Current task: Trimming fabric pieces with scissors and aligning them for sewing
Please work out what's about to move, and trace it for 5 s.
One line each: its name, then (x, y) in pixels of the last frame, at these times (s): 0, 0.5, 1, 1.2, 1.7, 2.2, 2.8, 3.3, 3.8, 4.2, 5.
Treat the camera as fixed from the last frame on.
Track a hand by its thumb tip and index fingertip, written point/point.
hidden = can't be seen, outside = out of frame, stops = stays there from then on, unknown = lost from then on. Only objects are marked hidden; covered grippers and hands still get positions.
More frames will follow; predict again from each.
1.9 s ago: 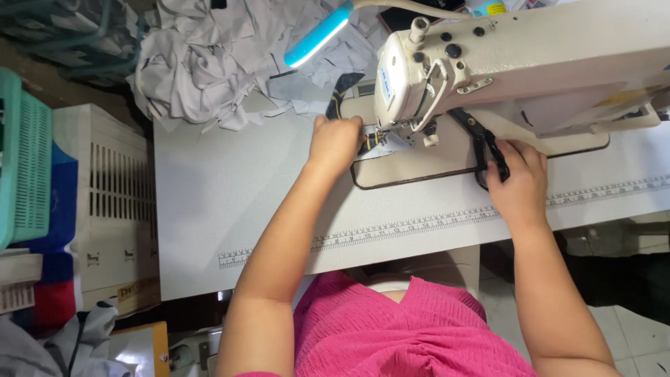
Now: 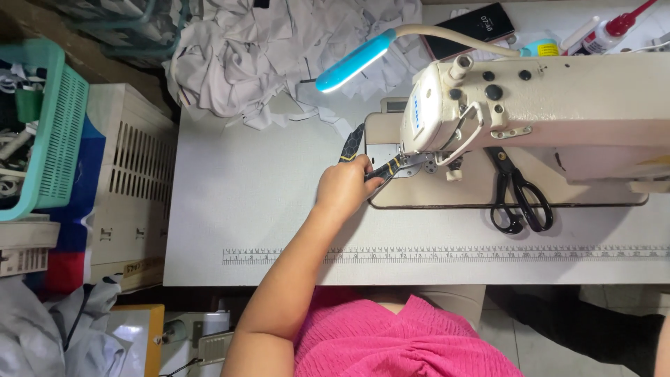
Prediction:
black tailor's scissors: (511, 180) (511, 180) (511, 180) (511, 180) (498, 183) (480, 262) (379, 268) (370, 251) (369, 247) (370, 250) (403, 263)
black hexagon-pattern fabric band with yellow stripes: (358, 162) (353, 165) (306, 195) (289, 196) (275, 207) (278, 218) (277, 215) (276, 213) (277, 214) (278, 213) (288, 242)
left hand: (378, 181)/(366, 175) (374, 186)/(363, 179) (322, 212)/(310, 201) (316, 198)/(307, 181) (336, 198)/(330, 193) (344, 191)/(345, 185) (336, 185)/(330, 172) (335, 189)/(330, 167) (336, 190)/(331, 168) (336, 189)/(333, 171) (256, 219)/(244, 215)

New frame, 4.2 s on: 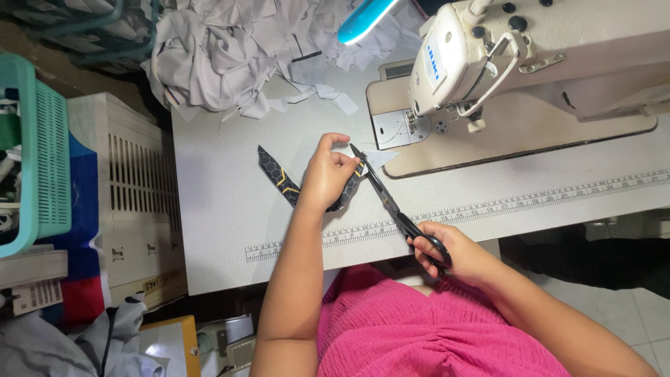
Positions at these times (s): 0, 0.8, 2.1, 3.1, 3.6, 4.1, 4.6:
black tailor's scissors: (400, 217) (436, 224) (431, 259) (436, 265) (418, 256) (405, 242) (431, 241)
black hexagon-pattern fabric band with yellow stripes: (298, 197) (315, 224) (271, 189) (285, 202) (291, 211) (291, 217) (289, 211)
smaller white fabric scrap: hidden hidden hidden hidden hidden (368, 179) (383, 173)
left hand: (354, 162)/(347, 144) (279, 206)/(265, 204) (302, 234)/(313, 219) (340, 183)/(343, 172) (334, 224)/(333, 205) (336, 226)/(334, 207) (331, 234)/(332, 226)
right hand: (413, 236)/(414, 249) (453, 253)/(446, 256) (469, 295)/(449, 288) (472, 294)/(462, 299) (437, 281)/(442, 288) (419, 275)/(423, 275) (460, 275)/(447, 279)

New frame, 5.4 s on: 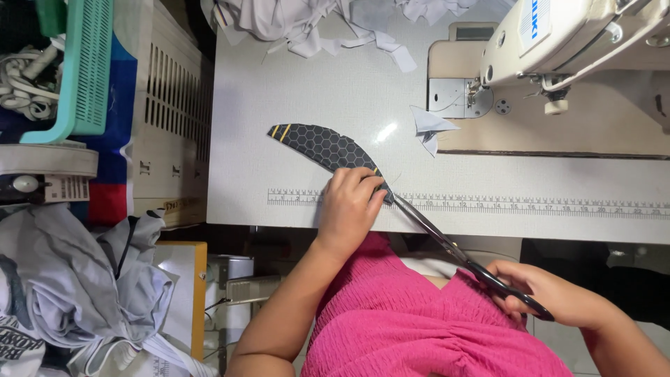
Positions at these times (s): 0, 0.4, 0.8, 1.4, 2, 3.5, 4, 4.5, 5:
black tailor's scissors: (467, 261) (474, 235) (467, 227) (471, 221) (479, 225) (447, 254) (444, 250) stops
left hand: (385, 191)/(381, 181) (376, 183)/(378, 179) (373, 184)/(373, 182) (375, 186)/(376, 186) (377, 175)/(376, 176) (385, 211)/(381, 202) (338, 176)/(306, 144) (348, 175)/(306, 141) (348, 175)/(309, 136)
right hand: (495, 304)/(482, 294) (505, 293)/(504, 254) (504, 280)/(504, 237) (511, 273)/(512, 234) (518, 278)/(516, 247) (484, 287)/(459, 280) (471, 290)/(466, 281) (472, 295)/(466, 281) (468, 289)/(464, 281)

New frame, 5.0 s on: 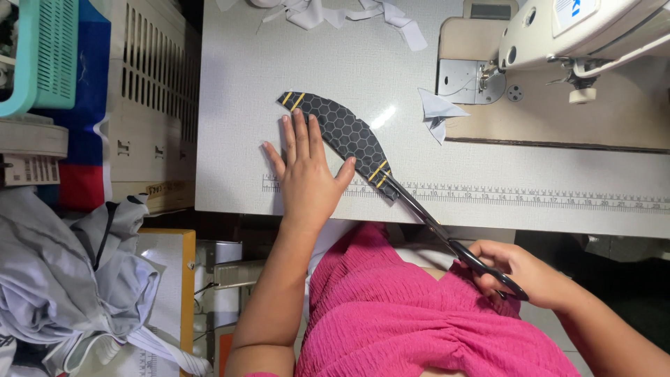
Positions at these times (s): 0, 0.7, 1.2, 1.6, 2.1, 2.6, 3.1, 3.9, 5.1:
black tailor's scissors: (446, 238) (427, 225) (424, 220) (412, 206) (406, 204) (400, 197) (394, 188) (388, 189) (372, 170)
right hand: (473, 280)/(467, 272) (448, 266)/(447, 259) (448, 265)/(445, 260) (431, 247)/(429, 240) (424, 251)/(424, 241) (419, 237)/(419, 230) (410, 229)/(412, 224) (407, 233)/(408, 227) (391, 218)/(397, 211)

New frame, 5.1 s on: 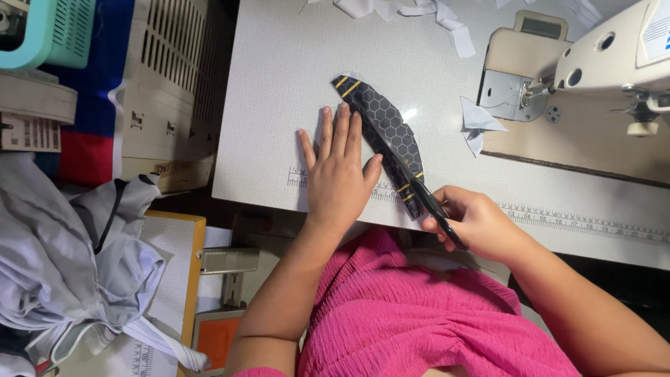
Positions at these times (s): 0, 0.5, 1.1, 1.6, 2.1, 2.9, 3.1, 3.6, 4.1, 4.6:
black tailor's scissors: (406, 174) (404, 170) (395, 157) (396, 154) (419, 139) (558, 234) (552, 241) (568, 246) (549, 215) (347, 108)
black hexagon-pattern fabric band with yellow stripes: (383, 131) (382, 132) (380, 132) (379, 133) (377, 146) (385, 145) stops
curved black hexagon-pattern offcut: hidden hidden hidden hidden (393, 120) (468, 129) (489, 119) outside outside outside
larger white triangular fabric scrap: (479, 117) (479, 117) (479, 117) (479, 117) (479, 117) (490, 116) (495, 110) hidden hidden hidden
left hand: (380, 157)/(357, 115) (379, 157)/(356, 115) (379, 157)/(356, 116) (379, 157)/(356, 115) (380, 158)/(357, 116) (457, 125)/(476, 93) (491, 124)/(490, 109) (511, 50)/(517, 30) (565, 242)/(536, 189) (345, 145)/(334, 85)
right hand: (423, 226)/(426, 219) (426, 216)/(429, 215) (418, 201)/(422, 200) (418, 197)/(422, 198) (425, 192)/(429, 181) (552, 298)/(546, 267) (547, 297)/(547, 273) (550, 298)/(567, 276) (510, 264)/(493, 245) (556, 238)/(552, 215)

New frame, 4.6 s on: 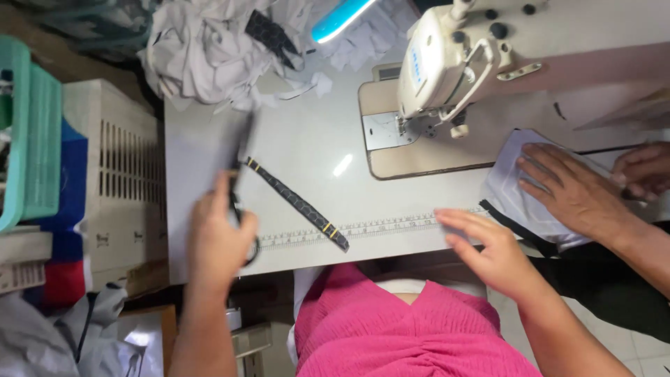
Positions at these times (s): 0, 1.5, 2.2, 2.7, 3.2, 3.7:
black tailor's scissors: (234, 188) (222, 124) (231, 126) stops
left hand: (245, 215)/(223, 175) (253, 140)/(246, 113) (409, 236)/(423, 218) stops
right hand: (447, 238)/(436, 219) (463, 198)/(474, 174) (469, 197)/(467, 181) (463, 215)/(460, 199) (475, 212)/(470, 197) (496, 206)/(491, 190)

